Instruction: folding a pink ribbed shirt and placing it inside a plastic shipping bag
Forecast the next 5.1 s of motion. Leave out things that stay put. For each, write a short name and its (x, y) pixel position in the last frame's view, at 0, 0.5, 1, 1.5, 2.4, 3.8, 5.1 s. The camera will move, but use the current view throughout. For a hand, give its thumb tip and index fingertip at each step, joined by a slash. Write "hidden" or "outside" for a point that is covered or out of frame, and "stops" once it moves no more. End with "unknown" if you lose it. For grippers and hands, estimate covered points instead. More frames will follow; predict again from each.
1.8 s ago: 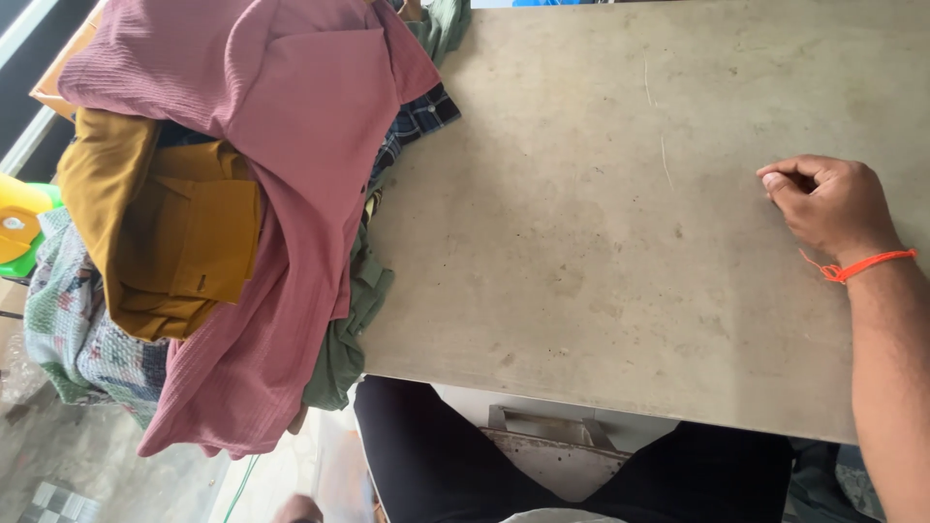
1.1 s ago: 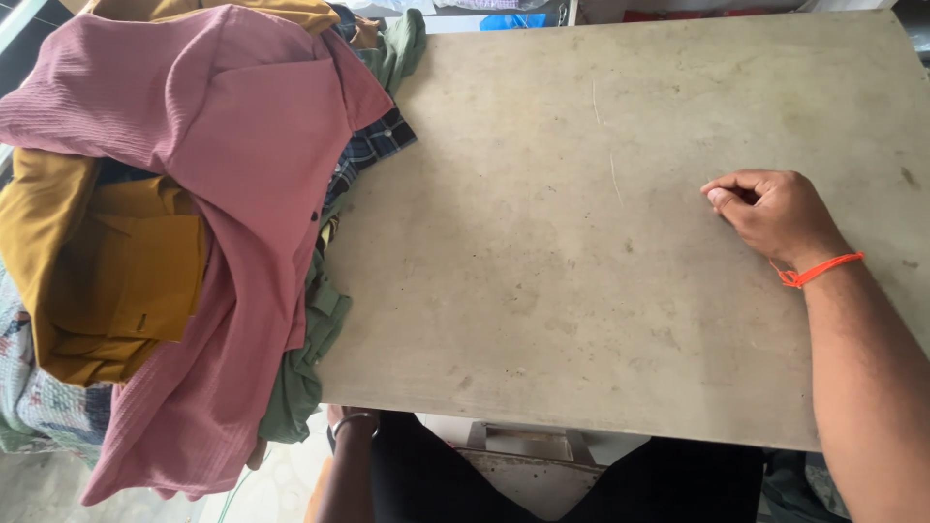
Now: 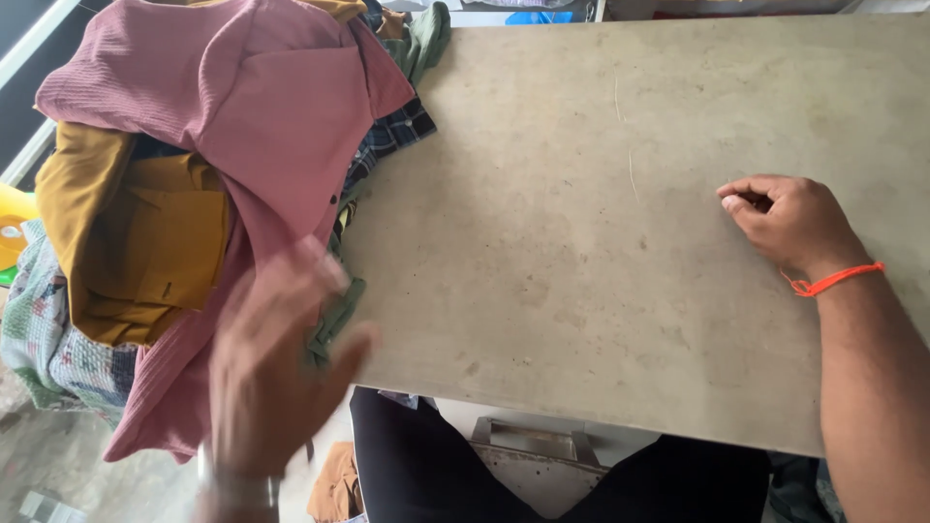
pink ribbed shirt: (262, 160) (274, 157) (669, 272) (656, 291) (616, 242) (651, 291) (668, 294)
left hand: (373, 329)/(337, 279) (243, 141)/(257, 137) (777, 205)/(798, 174) (531, 245)/(540, 216) (464, 191)/(456, 184) (440, 225)/(455, 211) (523, 287)/(536, 251)
right hand: (732, 204)/(727, 201) (727, 207)/(723, 200) (740, 218)/(736, 215) (858, 176)/(844, 178) (874, 172)/(891, 139) (827, 249)/(858, 216) (859, 171)/(895, 148)

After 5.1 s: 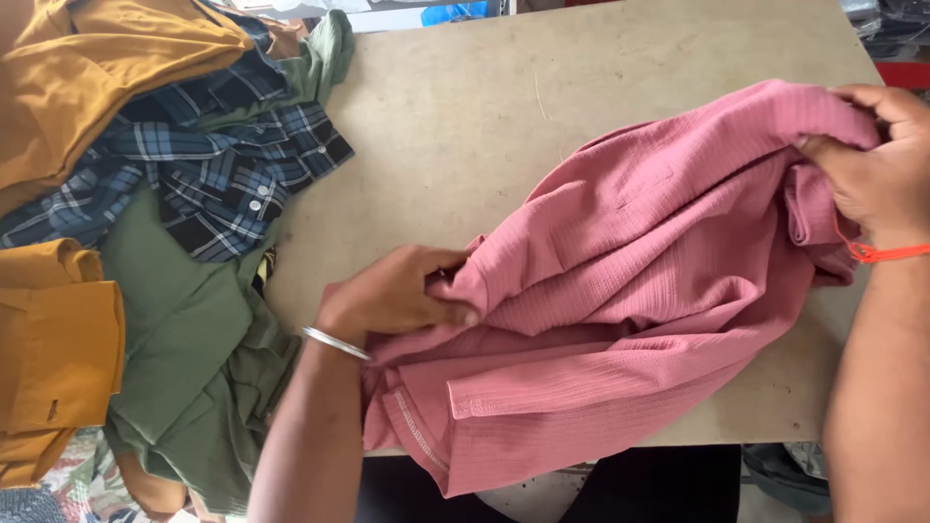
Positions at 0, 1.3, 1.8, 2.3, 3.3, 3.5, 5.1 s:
pink ribbed shirt: (625, 283) (613, 291) (607, 257) (600, 223) (597, 274) (606, 254) (615, 237)
left hand: (476, 304)/(484, 259) (351, 262)/(363, 231) unknown
right hand: (792, 130)/(824, 101) (876, 209)/(894, 166) unknown

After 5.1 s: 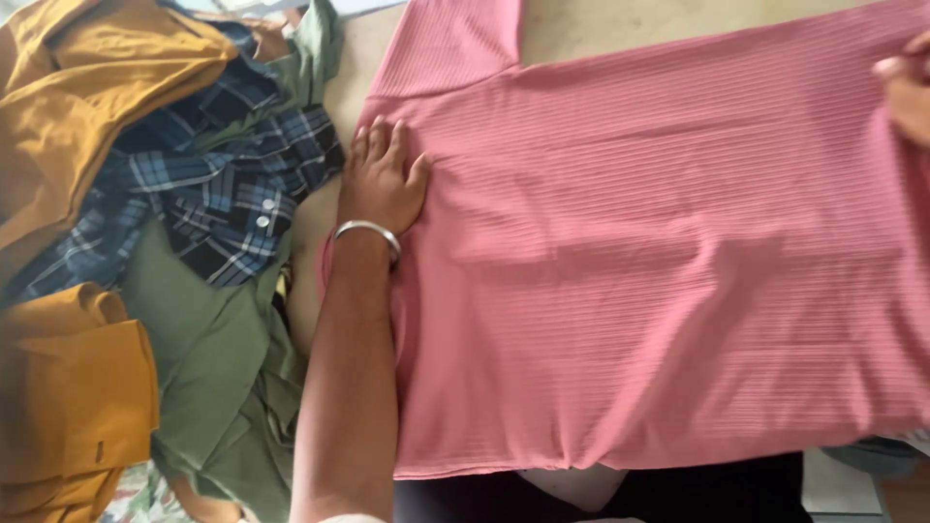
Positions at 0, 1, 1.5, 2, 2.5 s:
pink ribbed shirt: (639, 254) (622, 273) (625, 291) stops

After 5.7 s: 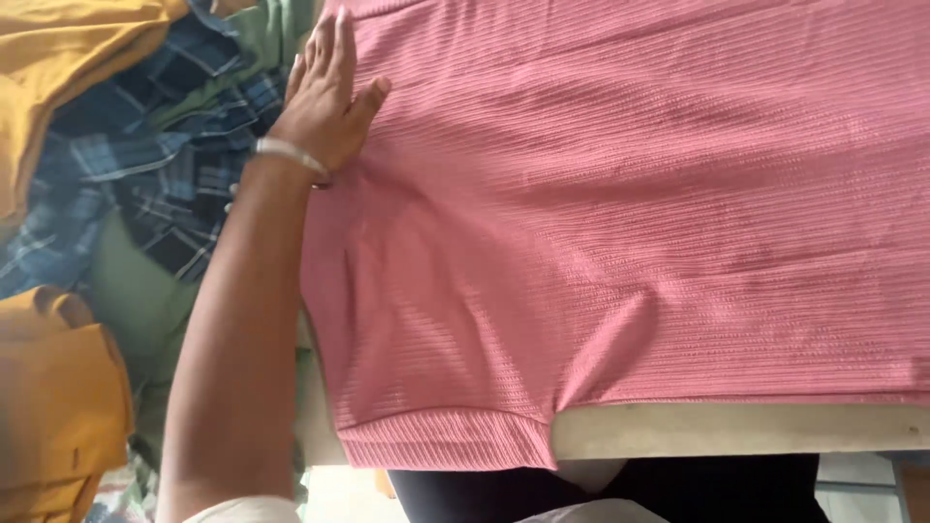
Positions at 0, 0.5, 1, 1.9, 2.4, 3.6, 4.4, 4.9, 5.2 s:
pink ribbed shirt: (625, 203) (613, 213) (595, 177) (576, 201) (608, 217) (632, 196) (638, 288) (627, 265) (615, 256)
left hand: (386, 91)/(341, 25) (384, 501)/(386, 452) (343, 514)/(341, 511) outside/(334, 492) outside (324, 357)/(317, 315) outside/(516, 405) (464, 396)/(481, 337) (295, 5)/outside

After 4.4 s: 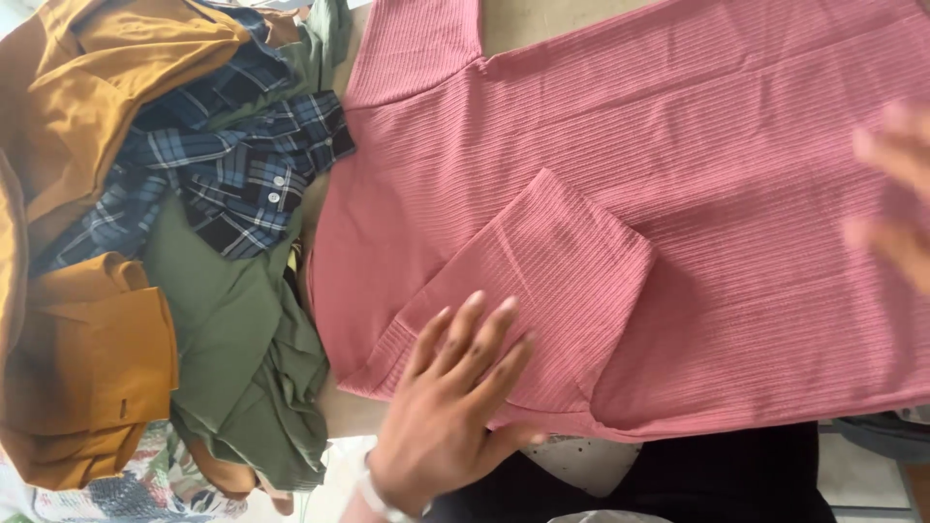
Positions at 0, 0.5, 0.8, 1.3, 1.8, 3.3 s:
pink ribbed shirt: (625, 232) (619, 230) (610, 234) (603, 229) (634, 216) (627, 209)
left hand: (550, 433)/(528, 332) (484, 331)/(500, 284) (368, 45)/(359, 29) (349, 44)/(350, 43) (421, 131)/(437, 109) (420, 425)/(405, 370)
right hand: (841, 217)/(865, 144) (796, 87)/(822, 48) (792, 91)/(819, 50) (793, 92)/(816, 51) (803, 83)/(830, 41) unknown

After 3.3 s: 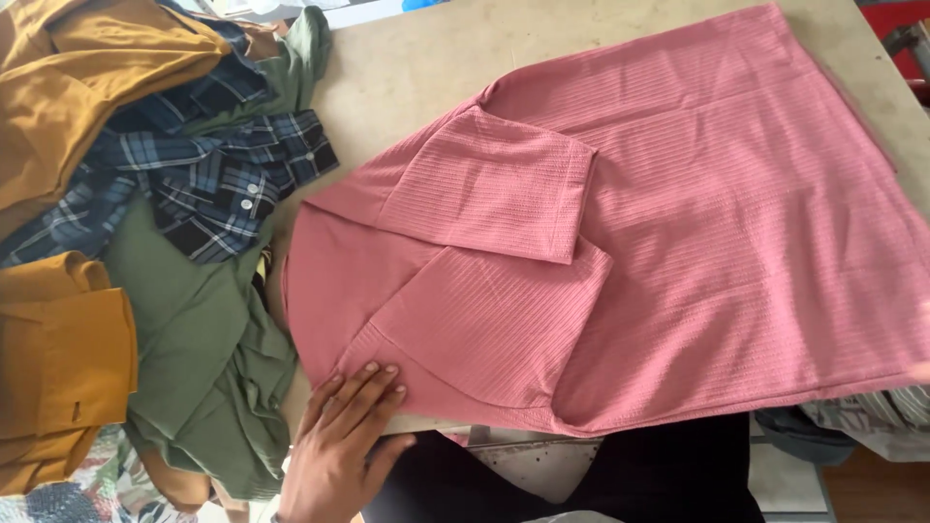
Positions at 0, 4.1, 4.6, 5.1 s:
pink ribbed shirt: (610, 240) (625, 241) (614, 233) (653, 241)
left hand: (410, 439)/(398, 385) (384, 246)/(390, 242) (486, 274)/(470, 205) (490, 156)/(488, 96)

